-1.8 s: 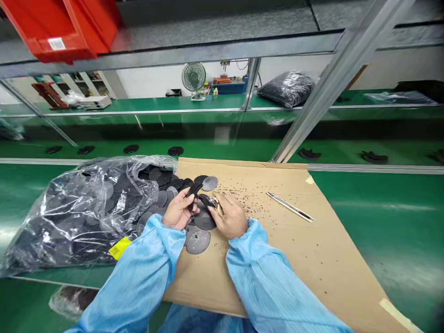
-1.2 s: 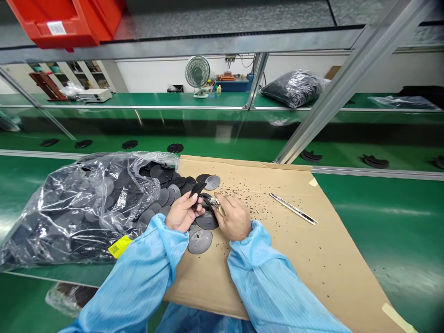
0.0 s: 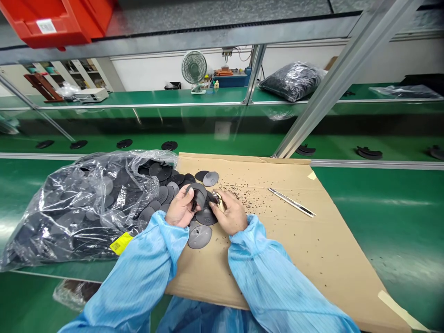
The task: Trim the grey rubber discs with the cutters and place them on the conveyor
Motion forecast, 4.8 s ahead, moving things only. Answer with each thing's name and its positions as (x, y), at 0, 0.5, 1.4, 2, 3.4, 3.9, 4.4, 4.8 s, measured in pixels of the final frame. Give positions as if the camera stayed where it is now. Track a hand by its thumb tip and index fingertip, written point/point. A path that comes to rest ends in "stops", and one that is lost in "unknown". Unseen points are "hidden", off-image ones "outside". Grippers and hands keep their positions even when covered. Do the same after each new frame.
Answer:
small metal cutters: (219, 200) (206, 211) (212, 207) (230, 197) (227, 201) (224, 208) (222, 206) (230, 199)
stack of dark grey rubber discs: (198, 195) (193, 202) (192, 188) (197, 190) (207, 201) (205, 199) (204, 199) (186, 159)
left hand: (195, 188)/(194, 186) (199, 190)/(200, 190) (190, 184)/(187, 184) (202, 193)/(200, 189) (212, 205)/(210, 200) (207, 198)/(207, 192) (209, 198)/(207, 193) (197, 157)/(192, 151)
right hand: (213, 203)/(211, 191) (204, 214)/(201, 200) (208, 215)/(207, 203) (219, 199)/(221, 199) (212, 203)/(216, 203) (214, 204)/(209, 200) (215, 204)/(210, 201) (224, 194)/(221, 194)

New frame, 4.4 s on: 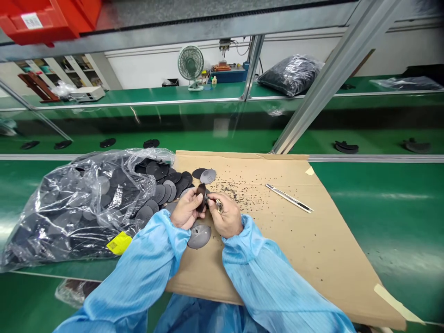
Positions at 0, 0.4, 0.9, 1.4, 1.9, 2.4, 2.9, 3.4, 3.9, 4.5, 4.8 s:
small metal cutters: (219, 204) (227, 196) (234, 194) (235, 194) (231, 196) (222, 201) (221, 202) stops
stack of dark grey rubber discs: (202, 197) (188, 157) (185, 144) stops
stack of dark grey rubber discs: (208, 176) (208, 176) (210, 177) (209, 175) (198, 187) (202, 200) stops
left hand: (205, 196)/(204, 192) (193, 155)/(188, 150) (212, 173)/(210, 166) (210, 180)/(208, 168) (199, 186)/(192, 184) (204, 196)/(205, 192) (206, 197)/(206, 193) (205, 197)/(205, 193) (207, 202)/(203, 189) stops
right hand: (211, 202)/(206, 199) (220, 192)/(217, 192) (226, 189)/(223, 191) (226, 189)/(224, 191) (222, 192)/(220, 193) (213, 197)/(212, 196) (213, 199)/(211, 197) (212, 199)/(210, 197) (213, 202)/(210, 200) stops

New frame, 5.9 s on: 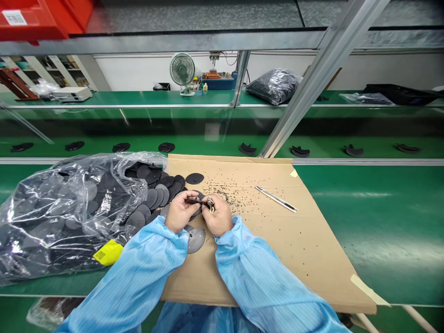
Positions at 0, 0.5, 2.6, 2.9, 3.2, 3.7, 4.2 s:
small metal cutters: (211, 205) (211, 205) hidden (224, 194) (220, 195) (207, 202) (208, 202)
stack of dark grey rubber discs: (195, 202) (195, 202) hidden (183, 194) (184, 199) stops

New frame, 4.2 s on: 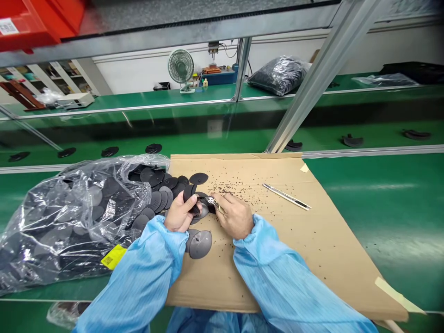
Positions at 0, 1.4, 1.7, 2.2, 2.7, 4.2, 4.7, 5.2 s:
small metal cutters: (213, 203) (206, 213) (208, 214) (211, 208) (217, 200) (228, 200) (230, 199) (223, 207)
stack of dark grey rubber discs: (191, 200) (193, 206) (195, 208) (195, 204) (198, 193) (204, 202) stops
left hand: (198, 196)/(193, 195) (198, 195)/(199, 193) (199, 195)/(200, 194) (198, 194)/(198, 192) (198, 197)/(194, 190) (207, 204)/(207, 198) (210, 206)/(208, 200) (204, 197)/(206, 193)
right hand: (216, 204)/(210, 195) (207, 216)/(201, 204) (213, 217)/(203, 206) (215, 211)/(207, 200) (217, 206)/(214, 195) (212, 204)/(216, 199) (212, 202)/(219, 199) (213, 206)/(210, 202)

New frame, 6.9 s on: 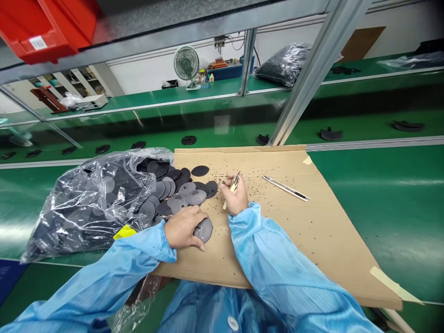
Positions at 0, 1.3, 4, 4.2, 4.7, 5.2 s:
small metal cutters: (232, 188) (216, 195) (207, 192) (217, 190) (211, 193) (213, 193)
stack of dark grey rubber discs: (203, 230) (201, 197) (193, 190) (192, 187) (190, 190) (190, 190)
left hand: (206, 250)/(209, 219) (203, 194)/(205, 195) unknown
right hand: (221, 184)/(226, 177) (209, 198)/(209, 188) (198, 198)/(198, 181) (209, 191)/(210, 178) (208, 195)/(207, 186) (211, 195)/(208, 188)

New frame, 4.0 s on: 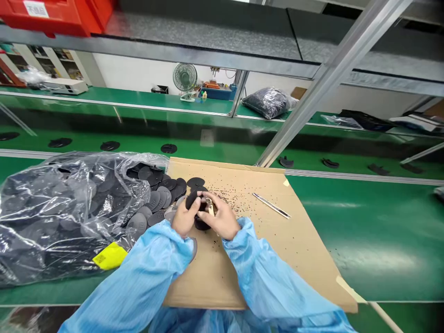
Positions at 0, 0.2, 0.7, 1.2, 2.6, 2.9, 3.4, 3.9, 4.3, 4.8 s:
small metal cutters: (210, 206) (218, 205) (211, 207) (212, 207) (205, 216) (203, 217) (204, 218) (208, 216) (218, 211) (232, 203)
stack of dark grey rubber discs: (195, 203) (193, 199) (191, 202) (192, 203) (195, 207) (195, 209) (197, 210) (196, 199) (195, 192) (207, 206)
right hand: (201, 212)/(200, 193) (210, 205)/(211, 191) (208, 209)/(207, 199) (210, 209)/(207, 202) (206, 218)/(201, 209) (205, 221)/(200, 212) (210, 224)/(203, 218) (208, 219)/(202, 210) (212, 212)/(209, 208) (219, 204)/(220, 199)

